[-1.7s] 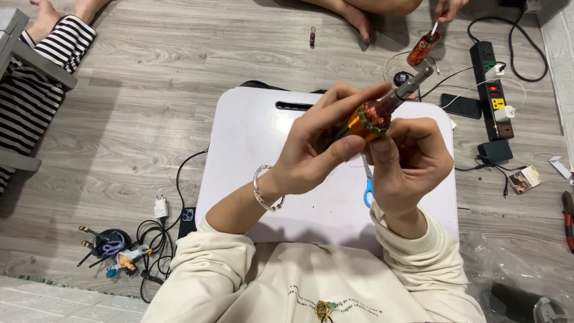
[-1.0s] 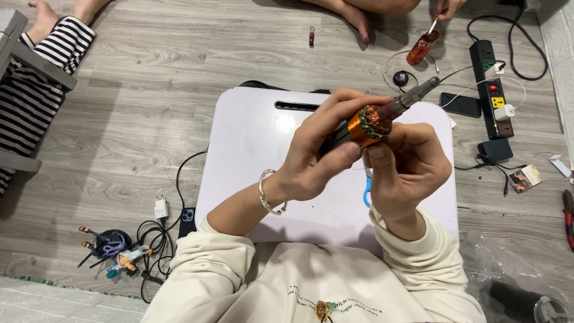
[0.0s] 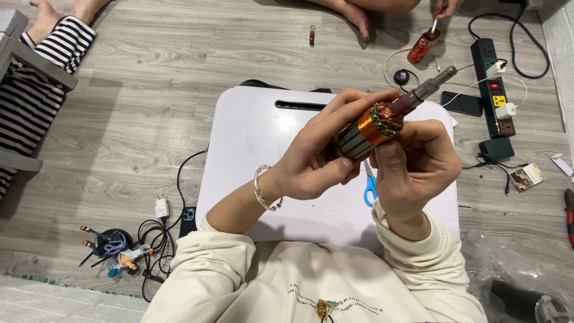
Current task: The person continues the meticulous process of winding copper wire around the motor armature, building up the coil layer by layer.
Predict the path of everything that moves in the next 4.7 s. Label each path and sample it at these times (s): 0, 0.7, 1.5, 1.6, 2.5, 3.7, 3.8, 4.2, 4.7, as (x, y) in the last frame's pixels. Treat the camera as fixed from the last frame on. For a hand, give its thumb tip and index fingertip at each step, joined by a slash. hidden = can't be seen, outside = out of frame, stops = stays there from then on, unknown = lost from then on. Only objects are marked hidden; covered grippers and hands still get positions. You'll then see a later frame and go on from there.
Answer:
motor armature with copper coil: (378, 123) (368, 125) (368, 118) (367, 121) (369, 128) (374, 124) (372, 124) (369, 125) (359, 131)
thin copper wire strand: (387, 144) (371, 146) (372, 140) (371, 141) (374, 149) (378, 145) (376, 145) (376, 145) (364, 152)
left hand: (352, 162)/(388, 94) (350, 139)/(381, 101) (356, 138)/(380, 91) (353, 138)/(382, 97) (339, 132)/(380, 99) (360, 145)/(380, 95) (359, 142)/(379, 97) (343, 133)/(376, 99) (350, 149)/(371, 108)
right hand: (389, 141)/(395, 140) (377, 145)/(382, 142) (374, 137)/(383, 133) (374, 142)/(382, 137) (378, 146)/(386, 145) (381, 144)/(387, 143) (377, 144)/(385, 143) (381, 146)/(384, 144) (367, 146)/(377, 148)

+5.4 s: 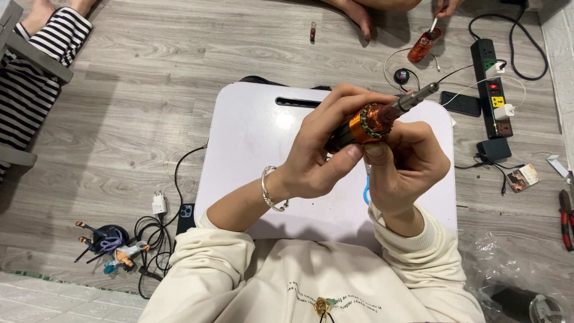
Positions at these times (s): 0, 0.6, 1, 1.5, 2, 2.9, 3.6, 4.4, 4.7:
motor armature with copper coil: (370, 124) (373, 124) (376, 123) (368, 127) (367, 121) (342, 112) (352, 125) stops
thin copper wire strand: (370, 145) (374, 147) (378, 146) (371, 148) (371, 142) (358, 143) (362, 151) hidden hidden
left hand: (357, 147)/(387, 99) (357, 139)/(391, 98) (352, 131)/(390, 97) (356, 151)/(383, 102) (352, 138)/(382, 94) (329, 130)/(354, 76) (337, 144)/(366, 96) (337, 138)/(360, 90) (339, 139)/(357, 93)
right hand: (376, 144)/(385, 141) (381, 145)/(385, 143) (383, 143)/(389, 143) (375, 143)/(382, 145) (374, 139)/(382, 139) (365, 145)/(366, 139) (368, 154)/(365, 156) (366, 150)/(350, 120) (355, 156)/(351, 127)

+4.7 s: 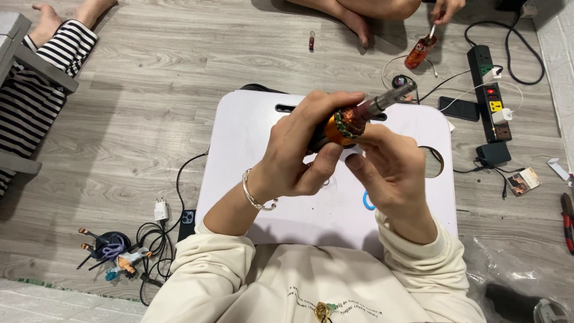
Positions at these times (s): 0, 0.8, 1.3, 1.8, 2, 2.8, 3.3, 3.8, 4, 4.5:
motor armature with copper coil: (343, 126) (356, 131) (346, 132) (360, 120) (353, 123) (360, 121) (361, 123) (355, 122) (358, 120) (364, 119)
left hand: (334, 142)/(350, 98) (346, 147)/(371, 106) (345, 153)/(361, 109) (347, 139)/(362, 86) (342, 138)/(366, 90) (348, 138)/(366, 88) (347, 140)/(363, 92) (351, 143)/(370, 93) (348, 138)/(372, 91) (341, 123)/(375, 95)
right hand: (351, 159)/(347, 131) (370, 144)/(374, 146) (364, 145)/(370, 148) (376, 137)/(381, 137) (370, 137)/(373, 134) (376, 136)/(379, 142) (375, 138)/(377, 142) (366, 139)/(369, 136) (368, 138)/(371, 136) (371, 140)/(373, 134)

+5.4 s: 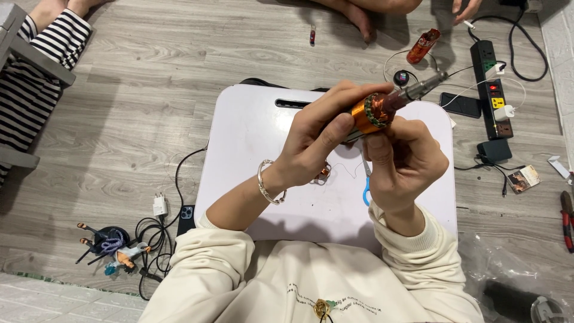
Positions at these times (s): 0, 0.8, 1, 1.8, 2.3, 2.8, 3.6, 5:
motor armature with copper coil: (371, 114) (361, 119) (369, 118) (360, 123) (372, 117) (359, 125) (365, 117) (362, 111)
left hand: (347, 119)/(383, 87) (342, 133)/(377, 96) (346, 129)/(381, 91) (342, 138)/(374, 99) (345, 125)/(378, 90) (346, 140)/(373, 101) (349, 133)/(380, 88) (354, 129)/(375, 83)
right hand: (378, 134)/(381, 135) (374, 135)/(377, 139) (376, 137)/(379, 135) (375, 142)/(379, 143) (381, 138)/(384, 136) (372, 143)/(375, 140) (375, 135)/(379, 134) (370, 124)/(367, 132)

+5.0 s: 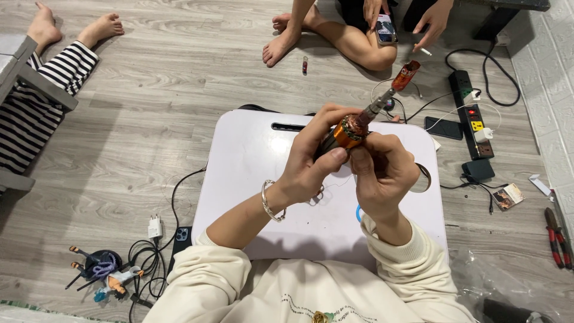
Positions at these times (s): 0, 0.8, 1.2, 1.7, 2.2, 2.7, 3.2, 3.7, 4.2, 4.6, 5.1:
motor armature with copper coil: (349, 132) (349, 138) (355, 137) (352, 143) (350, 148) (353, 147) (353, 145) (351, 148) (352, 143) stops
thin copper wire strand: (357, 150) (358, 156) (363, 155) (361, 162) (361, 167) (366, 163) (368, 161) (366, 162) (365, 158) (357, 162) (354, 160)
left hand: (342, 147)/(359, 107) (341, 153)/(361, 112) (342, 155)/(363, 115) (339, 156)/(362, 116) (346, 163)/(362, 126) (340, 159)/(364, 124) (340, 156)/(363, 123) (340, 162)/(357, 127) (343, 158)/(357, 121) (346, 155)/(356, 119) (342, 160)/(356, 119)
right hand: (357, 143)/(355, 151) (359, 147)/(357, 154) (368, 150)/(364, 157) (363, 156)/(363, 163) (365, 163)/(368, 163) (370, 160)/(371, 161) (371, 159)/(373, 160) (370, 158)/(372, 156) (373, 155)/(372, 155) (360, 159)/(369, 155) (356, 157)/(368, 155)

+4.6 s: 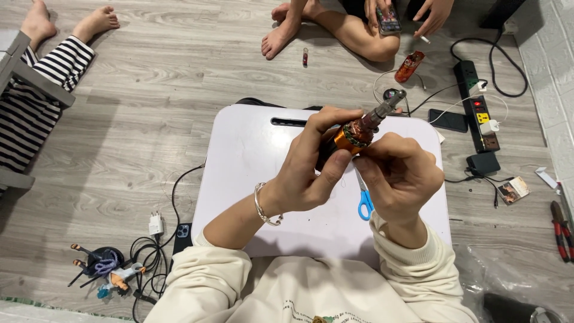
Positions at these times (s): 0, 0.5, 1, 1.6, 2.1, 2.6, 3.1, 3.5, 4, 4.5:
left hand: (345, 152)/(355, 115) (341, 157)/(356, 114) (344, 152)/(361, 112) (341, 155)/(364, 107) (345, 151)/(359, 106) (339, 144)/(356, 104) (335, 144)/(359, 109) (332, 141)/(353, 110) (345, 153)/(359, 113) (343, 157)/(357, 120)
right hand: (359, 155)/(369, 152) (356, 153)/(368, 151) (358, 148)/(363, 150) (356, 149)/(362, 151) (350, 148)/(350, 153) (351, 150)/(347, 157) (353, 149)/(352, 158) (353, 145)/(353, 154) (359, 145)/(356, 155) (357, 146)/(353, 155)

